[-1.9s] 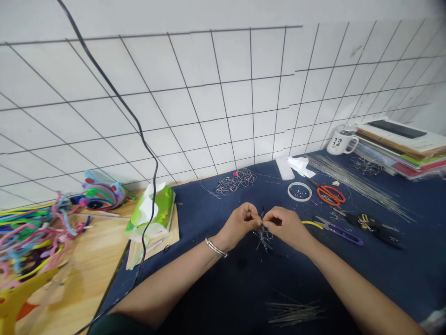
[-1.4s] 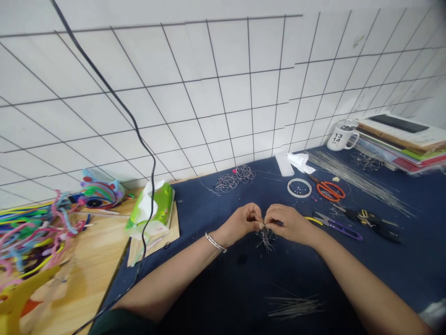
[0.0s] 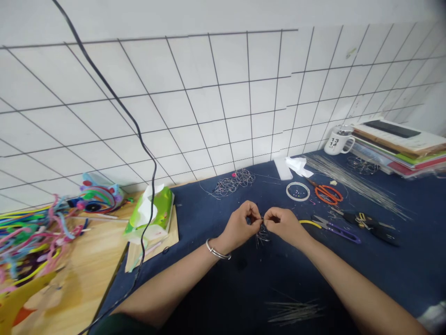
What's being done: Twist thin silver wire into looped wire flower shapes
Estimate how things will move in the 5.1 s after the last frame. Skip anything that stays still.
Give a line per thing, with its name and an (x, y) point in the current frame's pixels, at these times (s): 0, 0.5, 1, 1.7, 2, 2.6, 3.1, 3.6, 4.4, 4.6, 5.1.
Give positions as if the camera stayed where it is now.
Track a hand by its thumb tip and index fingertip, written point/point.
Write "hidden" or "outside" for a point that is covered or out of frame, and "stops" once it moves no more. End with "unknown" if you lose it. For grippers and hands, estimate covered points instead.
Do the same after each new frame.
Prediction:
looped silver wire flower piece: (263, 232) (264, 233) (266, 230) (261, 222) (258, 216) (259, 207) (267, 206) (259, 207) (262, 200) stops
left hand: (260, 221)/(259, 217) (265, 224)/(261, 217) (264, 218)/(259, 214) (260, 216)/(256, 215) (259, 214)/(262, 227) (259, 220)/(260, 221) (259, 223)/(261, 226) (256, 224)/(260, 223) (256, 214)/(263, 212) (255, 215)/(263, 212) (256, 215)/(262, 216)
right hand: (269, 222)/(267, 225) (271, 222)/(269, 225) (268, 218)/(267, 222) (265, 223)/(263, 224) (263, 222)/(264, 224) (257, 235)/(256, 235) (259, 232)/(256, 232) (263, 224)/(259, 221) stops

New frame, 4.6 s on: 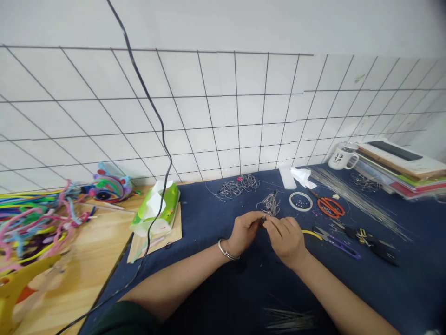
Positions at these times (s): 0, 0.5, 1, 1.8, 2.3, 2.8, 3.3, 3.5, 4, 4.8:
looped silver wire flower piece: (269, 206) (268, 207) (269, 223) (264, 239) (263, 227) (260, 215) (263, 232) (262, 238) (261, 239) (259, 240)
left hand: (261, 220)/(268, 217) (262, 220)/(267, 221) (265, 218)/(266, 221) (264, 228)/(263, 230) (261, 222)/(259, 224) (262, 225)/(264, 229) (268, 227)/(267, 230) (269, 224)/(267, 228) (267, 222)/(263, 227) (267, 222)/(263, 226)

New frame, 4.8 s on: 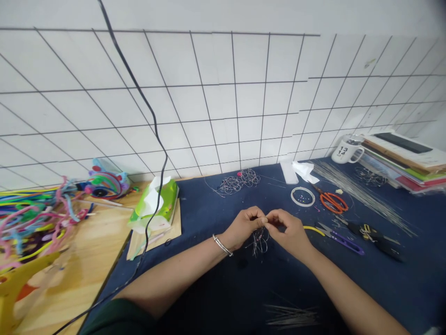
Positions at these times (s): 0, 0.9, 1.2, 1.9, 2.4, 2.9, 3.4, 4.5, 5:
left hand: (268, 219)/(264, 223) (271, 232)/(270, 235) (273, 224)/(269, 227) (270, 223)/(269, 226) (270, 222)/(266, 218) (270, 222)/(264, 216) (269, 220)/(263, 217) (268, 231)/(267, 226) (270, 227)/(268, 222)
right hand: (270, 224)/(268, 222) (278, 229)/(275, 234) (279, 229)/(278, 232) (275, 224)/(276, 229) (275, 224)/(274, 228) (276, 223)/(269, 223) (274, 227)/(268, 227) (290, 214)/(287, 216) (280, 219)/(273, 211)

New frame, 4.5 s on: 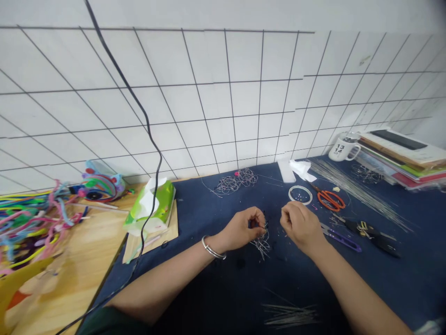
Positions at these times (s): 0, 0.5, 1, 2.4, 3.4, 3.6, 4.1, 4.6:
looped silver wire flower piece: (261, 241) (263, 238) (260, 232) (264, 231) (253, 223) (253, 221) (251, 218) (252, 227)
left hand: (264, 231)/(264, 226) (266, 227)/(264, 222) (263, 219)/(266, 218) (255, 228)/(255, 228) (247, 229)/(247, 230) (248, 232)/(249, 233) (254, 243)/(259, 236) (251, 231)/(252, 229)
right hand: (286, 214)/(284, 215) (276, 219)/(269, 211) (276, 217)/(271, 219) (278, 215)/(272, 214) (261, 227)/(259, 229) (257, 237)/(255, 229) (258, 230)/(258, 221) (257, 234)/(254, 226)

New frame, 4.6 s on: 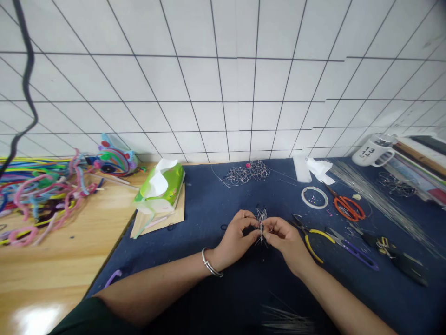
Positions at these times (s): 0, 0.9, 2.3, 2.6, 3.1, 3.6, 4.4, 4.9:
looped silver wire flower piece: (262, 226) (268, 222) stops
left hand: (260, 231)/(262, 228) (255, 223)/(257, 226) (258, 224)/(258, 229) stops
right hand: (266, 235)/(264, 226) (284, 215)/(282, 219) (292, 212)/(284, 214) (288, 219)/(286, 211) (291, 223)/(286, 208) (294, 222)/(289, 207) (290, 216)/(286, 208) (291, 215)/(286, 210)

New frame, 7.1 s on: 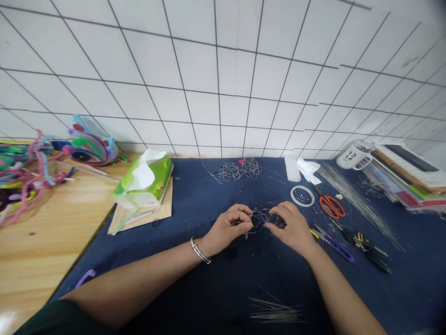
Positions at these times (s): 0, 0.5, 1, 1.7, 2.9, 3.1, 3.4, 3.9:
looped silver wire flower piece: (262, 220) (262, 219) (264, 218) (265, 218) (269, 216) stops
left hand: (252, 225)/(252, 227) (251, 221)/(250, 224) (246, 215)/(248, 218) (247, 214)/(248, 217) (252, 219)/(252, 222) (253, 225)/(255, 227) (254, 229)/(255, 228) (253, 229)/(254, 228)
right hand: (269, 223)/(270, 214) (278, 216)/(275, 208) (283, 213)/(282, 209) (286, 213)/(285, 209) (290, 209)/(284, 204) (290, 207)/(282, 202) (288, 207)/(281, 204) (287, 207)/(281, 202)

